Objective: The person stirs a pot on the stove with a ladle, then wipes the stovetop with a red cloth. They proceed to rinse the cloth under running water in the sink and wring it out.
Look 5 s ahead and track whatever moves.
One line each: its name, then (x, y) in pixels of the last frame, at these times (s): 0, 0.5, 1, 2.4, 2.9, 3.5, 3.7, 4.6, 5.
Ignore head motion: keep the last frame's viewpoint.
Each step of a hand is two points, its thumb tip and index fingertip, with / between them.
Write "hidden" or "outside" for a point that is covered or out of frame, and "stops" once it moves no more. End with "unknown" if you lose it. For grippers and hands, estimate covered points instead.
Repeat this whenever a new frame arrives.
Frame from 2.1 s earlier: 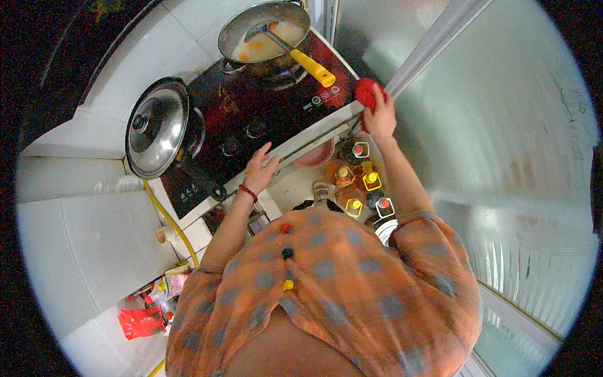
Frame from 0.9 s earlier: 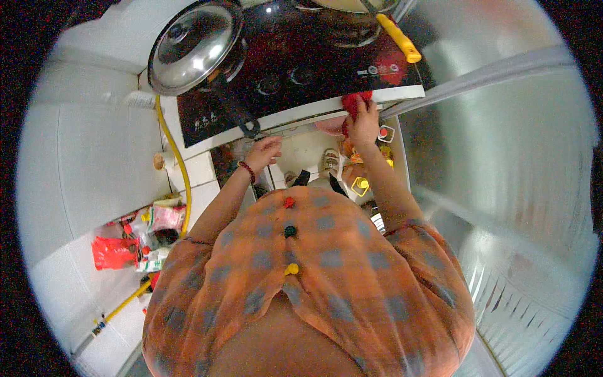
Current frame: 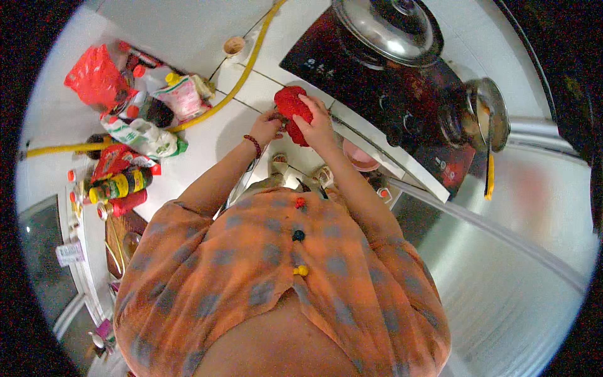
red cloth: (293, 111) (267, 137) (268, 106) (261, 128) (333, 129) (376, 155) (412, 178) (437, 194) (437, 192)
left hand: (282, 122)/(284, 113) (259, 58)/(276, 52) (218, 112)/(223, 108) (259, 129)/(255, 108) (334, 130)/(342, 112) (372, 144)/(371, 133) (369, 146)/(367, 137) (377, 158)/(375, 147) (382, 165)/(383, 151)
right hand: (297, 116)/(305, 94) (272, 116)/(259, 118) (269, 123)/(270, 100) (292, 159)/(291, 144) (347, 172)/(351, 162) (381, 152)/(389, 144) (418, 185)/(424, 183) (425, 195)/(429, 187) (423, 191)/(429, 186)

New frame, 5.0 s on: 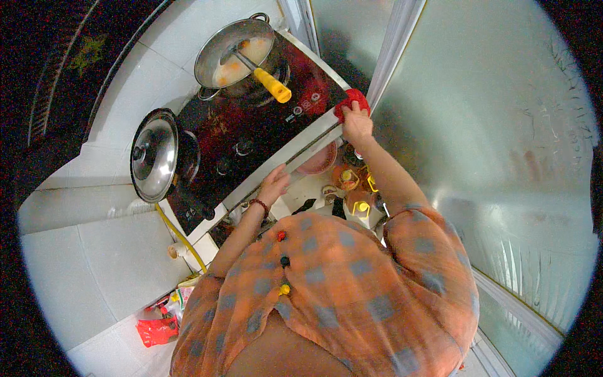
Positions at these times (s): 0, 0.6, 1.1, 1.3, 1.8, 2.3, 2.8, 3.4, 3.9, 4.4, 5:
red cloth: (351, 104) (339, 119) (342, 124) (297, 150) (305, 145) (308, 148) (305, 152) (287, 173) (288, 195) (295, 194) (295, 167)
left hand: (289, 176)/(284, 164) (292, 181)/(285, 169) (290, 179)/(283, 166) (289, 181)/(280, 167) (277, 191)/(269, 176) (274, 193)/(268, 179) (271, 194)/(265, 180) (271, 194)/(265, 181) (271, 186)/(273, 182) (274, 189)/(275, 184) (280, 167)/(287, 171)
right hand: (345, 123)/(342, 113) (328, 139)/(321, 124) (323, 141)/(323, 125) (297, 168)/(292, 153) (288, 161)/(292, 158) (297, 161)/(293, 140) (292, 165)/(287, 145) (285, 173)/(278, 151) (294, 199)/(288, 172) (319, 177)/(319, 175) (307, 147)/(309, 136)

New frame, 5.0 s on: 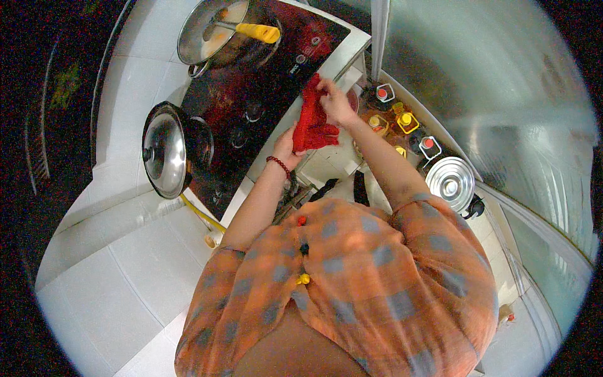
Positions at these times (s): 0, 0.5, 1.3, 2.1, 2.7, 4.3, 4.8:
red cloth: (313, 121) (312, 125) (317, 115) (331, 116) (292, 161) (281, 187) (295, 171)
left hand: (297, 124)/(305, 126) (305, 126)/(310, 127) (309, 122)/(314, 123) (304, 129)/(311, 132) (287, 165)/(294, 167) (279, 190)/(283, 194) (274, 197)/(278, 198)
right hand: (320, 97)/(319, 86) (312, 99)/(313, 91) (314, 90)/(316, 83) (306, 105)/(304, 96) (281, 143)/(281, 139) (274, 159)/(272, 153) (260, 179)/(260, 175)

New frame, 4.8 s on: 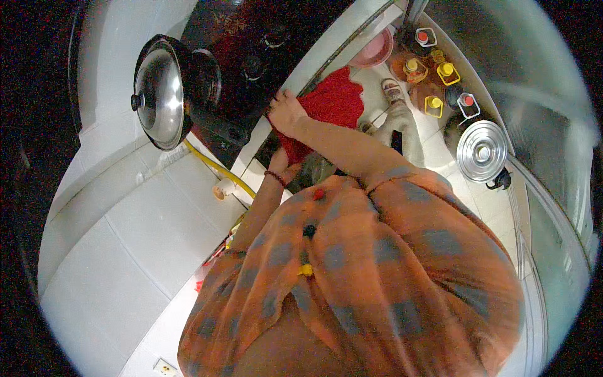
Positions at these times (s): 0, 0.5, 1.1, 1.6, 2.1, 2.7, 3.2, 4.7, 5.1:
red cloth: (320, 109) (307, 128) (367, 131) (393, 92) (375, 126) (339, 116) (331, 115) (274, 132) (273, 132)
left hand: (294, 138)/(299, 140) (307, 146)/(313, 145) (356, 135)/(360, 128) (360, 137)/(362, 126) (374, 112)/(364, 79) (314, 116)/(325, 98) (321, 127)/(319, 116) (281, 139)/(283, 129) (282, 141)/(286, 132)
right hand: (278, 117)/(277, 113) (317, 110)/(314, 106) (377, 114)/(358, 107) (431, 69)/(413, 49) (392, 93)/(364, 79) (353, 96)/(341, 87) (309, 93)/(300, 103) (249, 143)/(243, 127) (241, 141)/(237, 126)

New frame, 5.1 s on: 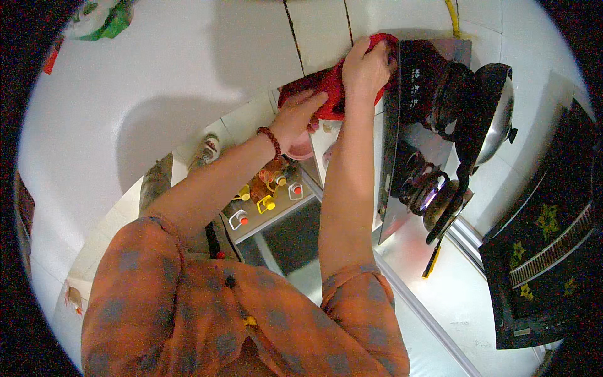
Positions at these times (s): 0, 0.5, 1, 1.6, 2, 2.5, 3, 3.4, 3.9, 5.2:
red cloth: (337, 87) (329, 87) (337, 79) (340, 91) (335, 127) (339, 130) (346, 180) (347, 176) (338, 190) (341, 239)
left hand: (322, 93)/(326, 103) (313, 111)/(312, 112) (334, 94)/(334, 106) (318, 124)/(318, 119) (332, 145)/(329, 154) (322, 138)/(322, 148) (329, 185)/(325, 191) (323, 192)/(318, 194) (331, 203)/(324, 204) (328, 236)/(342, 214)
right hand: (365, 36)/(376, 43) (359, 64)/(368, 72) (366, 46)/(378, 57) (358, 49)/(377, 49) (365, 107)/(381, 103) (366, 91)/(380, 87) (363, 174)/(370, 171) (354, 158)/(365, 151) (360, 193)/(367, 190) (368, 246)/(363, 233)

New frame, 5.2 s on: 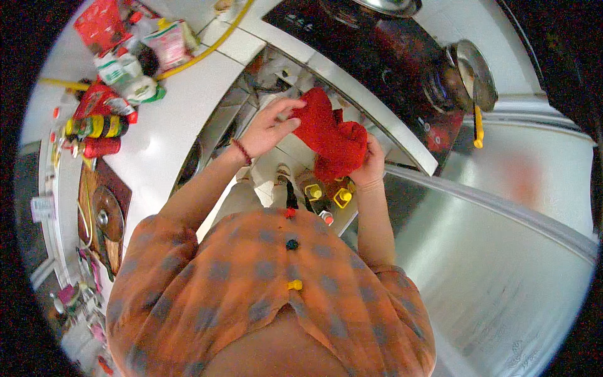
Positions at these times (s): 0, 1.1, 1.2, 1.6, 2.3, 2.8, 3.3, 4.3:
red cloth: (331, 135) (285, 137) (285, 143) (266, 144) (212, 115) (199, 110) (238, 76) (322, 93)
left hand: (299, 125)/(304, 108) (251, 122)/(256, 111) (256, 126)/(262, 115) (250, 127)/(262, 118) (168, 132)/(175, 122) (175, 149)/(176, 142) (218, 84)/(223, 80) (296, 96)/(298, 91)
right hand: (367, 134)/(350, 122) (320, 112)/(309, 103) (322, 114)/(311, 106) (297, 162)/(295, 153) (248, 59)/(244, 49) (190, 115)/(189, 93) (253, 59)/(257, 45) (335, 88)/(344, 78)

